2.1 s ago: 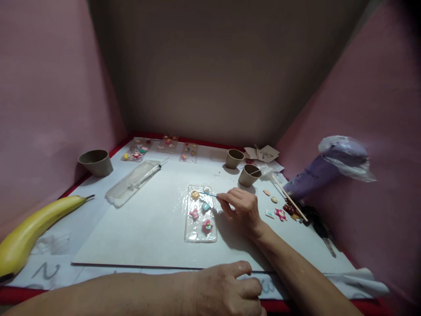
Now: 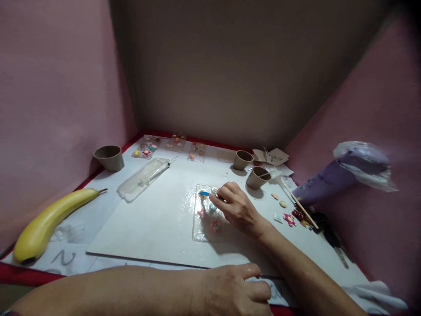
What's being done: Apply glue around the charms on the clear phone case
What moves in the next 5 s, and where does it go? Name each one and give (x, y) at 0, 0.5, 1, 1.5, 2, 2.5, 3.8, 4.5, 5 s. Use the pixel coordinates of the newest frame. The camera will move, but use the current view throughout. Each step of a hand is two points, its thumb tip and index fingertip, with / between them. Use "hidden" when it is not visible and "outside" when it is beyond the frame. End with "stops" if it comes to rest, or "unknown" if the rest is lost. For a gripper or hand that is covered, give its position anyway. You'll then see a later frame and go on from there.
blue plastic spatula: (207, 194) (207, 194) (221, 191) (224, 194) (221, 194) (219, 196) (226, 206) (225, 207) (221, 204)
left hand: outside outside outside outside/(268, 314) outside/(264, 315) outside outside/(274, 315) outside/(267, 315) outside
right hand: (217, 199)/(211, 201) (217, 198)/(212, 202) (232, 195)/(227, 198) (235, 195)/(230, 200) (232, 197)/(225, 200) (230, 198)/(224, 202) (237, 204)/(234, 208) (236, 206)/(232, 209) (232, 206)/(227, 209)

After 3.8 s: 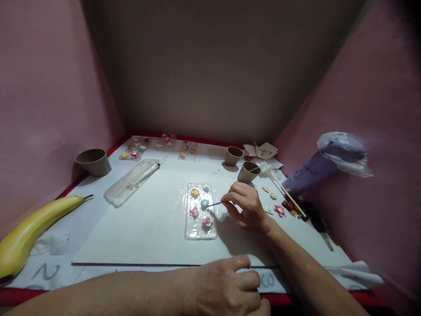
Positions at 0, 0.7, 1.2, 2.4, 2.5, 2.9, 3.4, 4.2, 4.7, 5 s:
blue plastic spatula: (216, 204) (216, 204) (211, 202) (217, 197) (217, 198) (212, 199) (207, 212) stops
left hand: (265, 306)/(264, 304) (264, 307)/(258, 305) (265, 313)/(259, 307) (266, 313)/(256, 309) (266, 313)/(256, 308) (260, 307)/(253, 309) (261, 308)/(254, 308) stops
right hand: (227, 200)/(224, 205) (226, 203)/(222, 206) (222, 203)/(218, 206) (226, 197)/(223, 200) (226, 197)/(224, 201) (224, 200)/(219, 204) (220, 210)/(215, 214) stops

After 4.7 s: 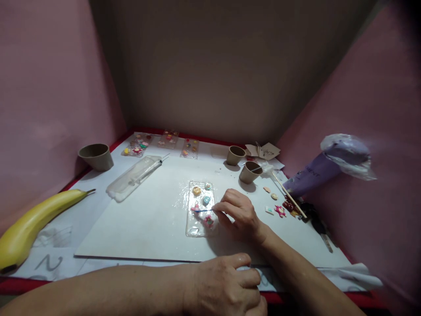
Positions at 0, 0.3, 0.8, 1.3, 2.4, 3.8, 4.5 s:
blue plastic spatula: (206, 211) (206, 210) (218, 196) (220, 197) (215, 198) (210, 202) (212, 192)
right hand: (219, 209)/(214, 214) (221, 209)/(215, 212) (228, 196)/(225, 199) (229, 198)/(227, 201) (225, 199)/(221, 203) (219, 205)/(217, 209) (223, 195)/(218, 193)

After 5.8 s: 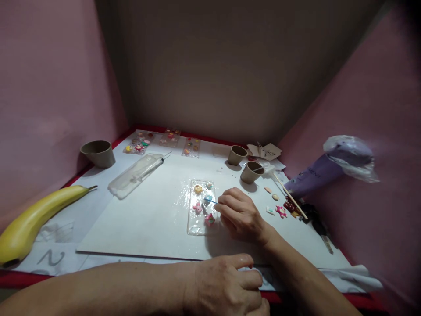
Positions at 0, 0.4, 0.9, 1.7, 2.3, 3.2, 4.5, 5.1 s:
blue plastic spatula: (213, 202) (212, 202) (216, 196) (223, 192) (226, 195) (225, 203) (227, 192) (227, 192)
left hand: (265, 310)/(259, 306) (264, 310)/(259, 306) (263, 308)/(259, 305) (264, 297)/(258, 298) (265, 294)/(260, 300) (268, 300)/(254, 300) (271, 302)/(274, 306) (270, 303)/(272, 303)
right hand: (222, 209)/(216, 216) (220, 209)/(216, 217) (228, 203)/(219, 206) (235, 196)/(229, 196) (238, 197)/(232, 199) (235, 198)/(232, 197) (235, 189)/(230, 181) (235, 187)/(230, 182)

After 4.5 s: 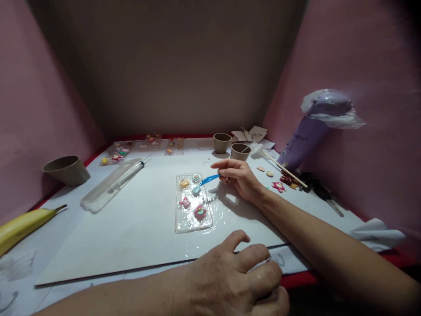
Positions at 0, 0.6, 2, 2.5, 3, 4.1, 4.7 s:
blue plastic spatula: (212, 178) (211, 178) (215, 169) (216, 169) (215, 170) (235, 207) (237, 212)
left hand: (280, 290)/(286, 294) (280, 291)/(284, 291) outside/(250, 233) outside/(255, 238) (283, 292)/(276, 274) outside outside
right hand: (220, 173)/(213, 166) (219, 171)/(213, 167) (224, 162)/(220, 159) (225, 162)/(221, 159) (225, 163)/(221, 160) (245, 201)/(243, 201) (255, 213)/(248, 214)

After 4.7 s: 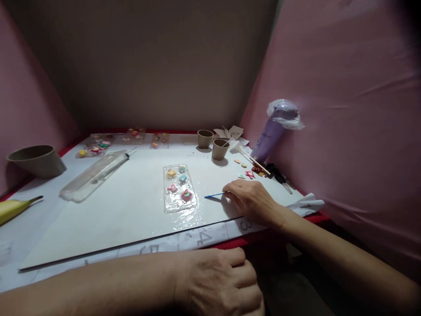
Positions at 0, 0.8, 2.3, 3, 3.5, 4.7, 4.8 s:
blue plastic spatula: (217, 195) (214, 207) (206, 205) (208, 178) (207, 195) (199, 178) (200, 179)
left hand: (253, 315)/(255, 302) (245, 315)/(253, 303) (247, 313)/(260, 299) (256, 303)/(254, 290) (251, 303)/(259, 294) (253, 299)/(251, 288) (252, 297)/(257, 290)
right hand: (231, 193)/(226, 195) (225, 206)/(223, 213) (216, 205)/(217, 212) (215, 178)/(214, 181) (215, 193)/(213, 196) (206, 175)/(205, 178) (207, 177)/(206, 179)

